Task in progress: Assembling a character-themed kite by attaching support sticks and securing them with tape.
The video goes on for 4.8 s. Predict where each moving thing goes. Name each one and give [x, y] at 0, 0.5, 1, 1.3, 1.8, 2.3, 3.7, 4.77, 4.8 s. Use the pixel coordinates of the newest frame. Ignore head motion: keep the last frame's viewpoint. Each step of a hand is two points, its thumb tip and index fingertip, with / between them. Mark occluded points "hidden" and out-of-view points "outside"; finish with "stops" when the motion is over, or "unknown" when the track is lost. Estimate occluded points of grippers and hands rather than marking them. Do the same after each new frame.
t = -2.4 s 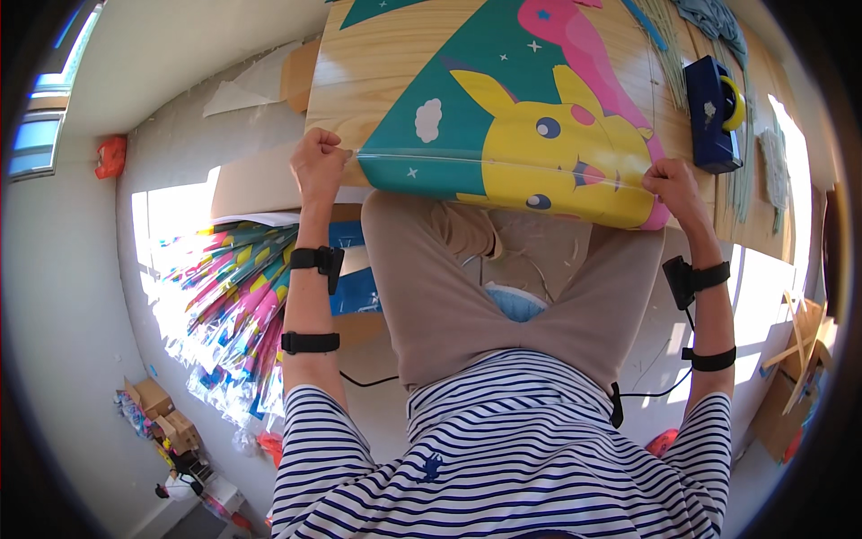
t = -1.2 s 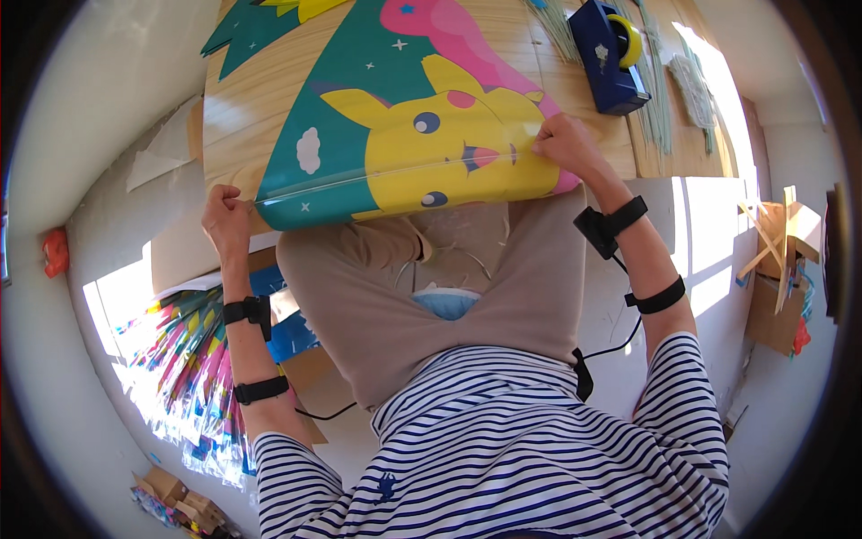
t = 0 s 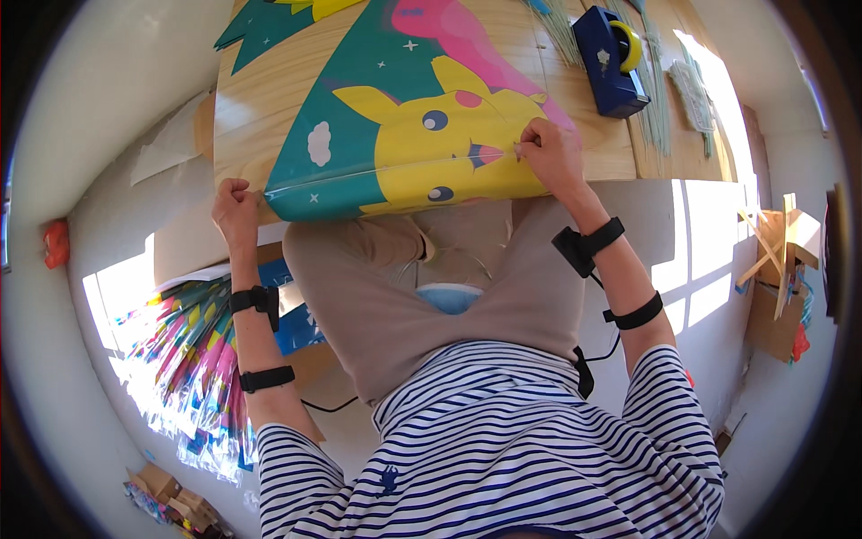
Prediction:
long strip of clear tape: [391, 167] [387, 167] [400, 168] [406, 166] [393, 166] [412, 165] [398, 164] stops
left hand: [256, 194]/[246, 185] [275, 204]/[274, 201] [275, 191]/[275, 190] [280, 193]/[276, 188] [275, 193]/[272, 191] [270, 196]/[267, 193] [475, 227]/[473, 164] [408, 224]/[390, 175] [408, 223]/[390, 174]
right hand: [524, 146]/[534, 143] [452, 147]/[456, 142] [294, 187]/[291, 183] [316, 180]/[312, 176] [422, 162]/[419, 160] [554, 152]/[551, 151] [500, 197]/[519, 139] [445, 218]/[438, 156] [446, 218]/[438, 156]

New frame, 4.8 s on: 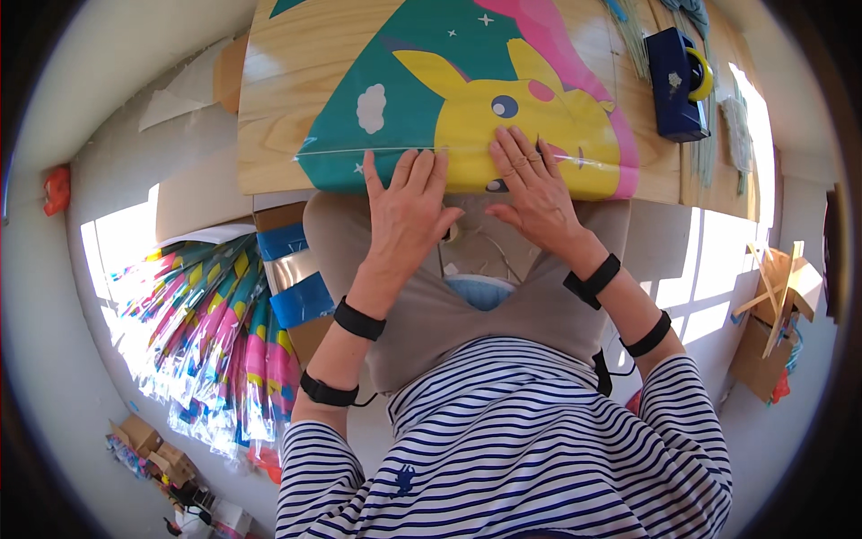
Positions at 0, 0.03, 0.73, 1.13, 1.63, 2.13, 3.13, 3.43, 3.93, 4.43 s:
Pikachu kite sheet: [474, 105] [474, 105] [464, 103] [463, 100] [457, 105] [458, 103] [441, 94] [414, 92] [399, 109] [406, 114]
long strip of clear tape: [458, 150] [458, 149] [425, 145] [421, 144] [414, 146] [418, 147] [418, 139] [402, 140] [391, 145] [397, 149]
left hand: [454, 210]/[444, 156] [454, 210]/[445, 155] [379, 199]/[339, 144] [335, 185]/[321, 185] [327, 167]/[325, 164] [333, 159]/[329, 156] [330, 157]/[324, 133] [330, 156]/[326, 140] [296, 150]/[286, 145] [297, 149]/[300, 145]
right hand: [493, 209]/[498, 144] [493, 209]/[498, 144] [446, 206]/[439, 143] [431, 176]/[423, 139] [432, 170]/[422, 137] [439, 169]/[426, 139] [315, 118]/[302, 102] [321, 137]/[320, 128] [325, 142]/[324, 132] [325, 145]/[326, 134]

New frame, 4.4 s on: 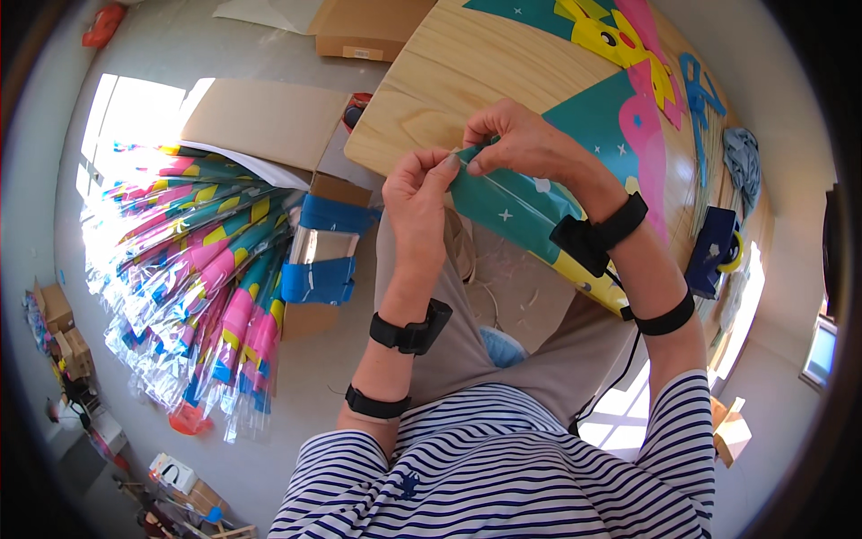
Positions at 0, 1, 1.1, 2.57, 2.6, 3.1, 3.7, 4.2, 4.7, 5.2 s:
Pikachu kite sheet: [566, 195] [593, 179] [594, 179] [713, 359] [717, 364] [663, 307] [507, 205] [555, 240] [543, 244] [545, 237]
left hand: [452, 158]/[451, 154] [441, 164]/[448, 171] [444, 161]/[451, 169] [550, 209]/[537, 70] [565, 211]/[566, 57] [591, 209]/[614, 169] [451, 90]/[460, 72] [544, 245]/[556, 231] unknown
right hand: [476, 170]/[477, 159] [453, 151]/[461, 150] [455, 144]/[460, 146] [757, 393]/[761, 374] [765, 398]/[769, 379] [743, 325]/[738, 304] [641, 282]/[637, 290] [674, 308]/[681, 303] [610, 332]/[620, 322] [711, 275]/[710, 274]

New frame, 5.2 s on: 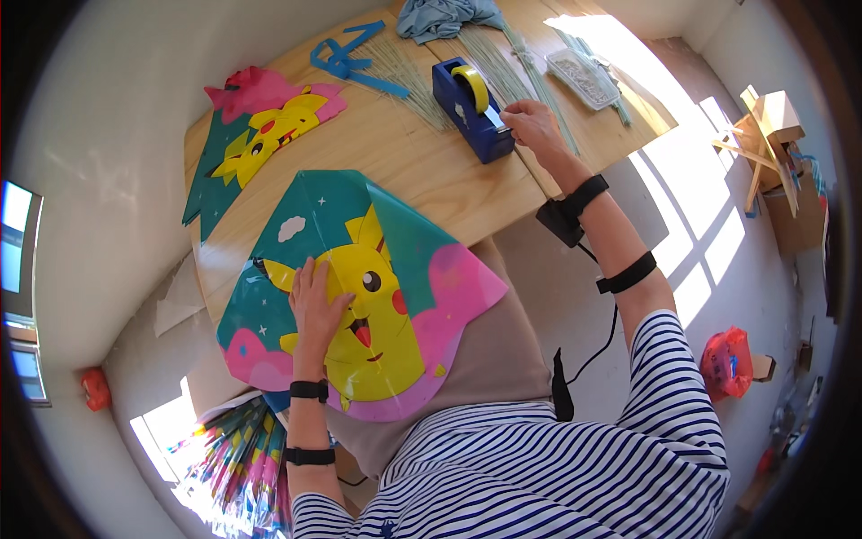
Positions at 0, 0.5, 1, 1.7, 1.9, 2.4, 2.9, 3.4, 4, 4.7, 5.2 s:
Pikachu kite sheet: [350, 294] [349, 293] [348, 293] [350, 294] [350, 294] [352, 294] [349, 297] [350, 295] [352, 296] [359, 309] [359, 309]
right hand: [502, 115]/[507, 114] [502, 115]/[506, 120] [506, 135]/[508, 140] [508, 142]/[506, 150] [525, 154]/[517, 165] [508, 147]/[504, 150] [513, 144]/[513, 143] [509, 140]/[512, 141] [506, 145]/[506, 151] stops

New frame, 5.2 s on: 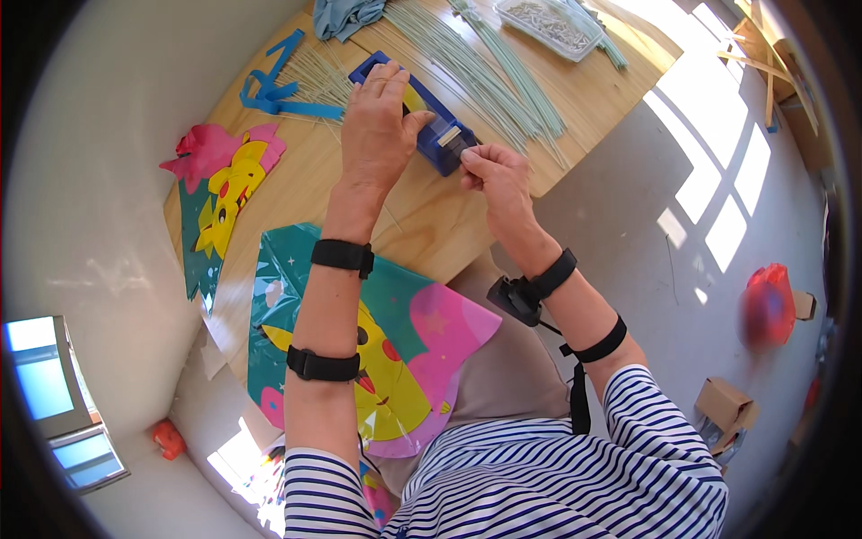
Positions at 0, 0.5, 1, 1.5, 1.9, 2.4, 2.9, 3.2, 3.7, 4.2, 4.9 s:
Pikachu kite sheet: [366, 344] [366, 344] [366, 344] [360, 332] [327, 334] [306, 348] [307, 349] stops
short piece of clear tape: [461, 150] [476, 164] hidden hidden hidden [222, 253] [232, 246] stops
left hand: [424, 111]/[405, 72] [436, 118]/[411, 73] [279, 191]/[264, 176] [268, 252]/[264, 251] [249, 231]/[246, 219] [239, 259]/[232, 240] [240, 261]/[233, 244] [240, 259]/[232, 242] [236, 261]/[232, 244] [236, 259]/[233, 244] [242, 263]/[239, 254]
right hand: [466, 152]/[463, 157] [486, 168]/[489, 169] [499, 191]/[499, 194] [394, 277]/[399, 277] [313, 246]/[311, 245] [212, 230]/[210, 230] [219, 224]/[217, 223] [220, 228]/[217, 227] [218, 231]/[216, 229] [225, 228]/[218, 222] [219, 232]/[224, 211]

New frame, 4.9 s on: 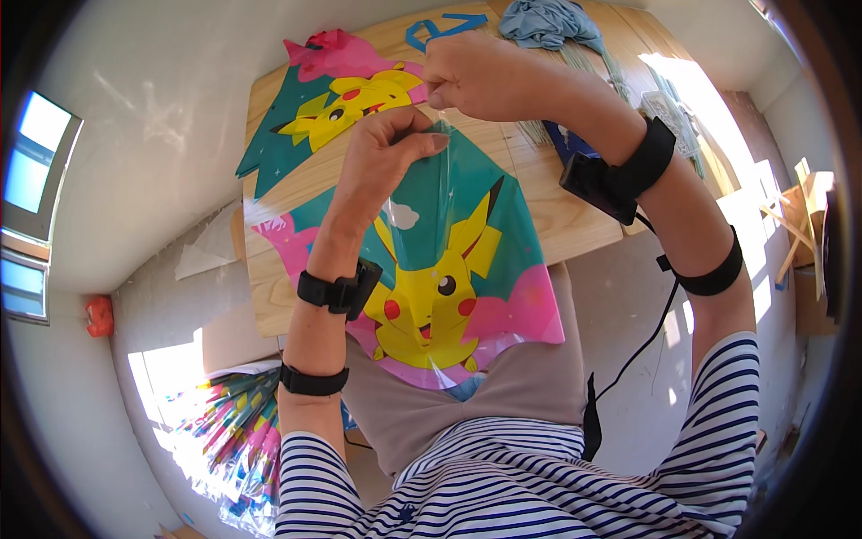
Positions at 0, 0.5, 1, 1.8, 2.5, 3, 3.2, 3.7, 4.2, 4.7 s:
short piece of clear tape: [440, 119] [433, 126] [436, 126] [432, 129] [426, 130] [429, 132] [425, 134] [420, 134] [422, 138] hidden
left hand: [439, 141]/[437, 133] [433, 144]/[425, 146] [433, 147]/[430, 145] [436, 140]/[431, 137] [415, 125]/[415, 133] [420, 133]/[417, 115] [412, 128]/[411, 110] [410, 126]/[413, 109] [409, 128]/[411, 102] [386, 135]/[378, 101]
right hand: [438, 102]/[450, 91] [462, 97]/[456, 62] [445, 136]/[433, 116] [445, 132]/[444, 128] [446, 117]/[445, 114] [437, 120]/[442, 123] [433, 124]/[438, 126] [431, 132]/[433, 133] [433, 137]/[437, 135] [488, 182]/[495, 184]

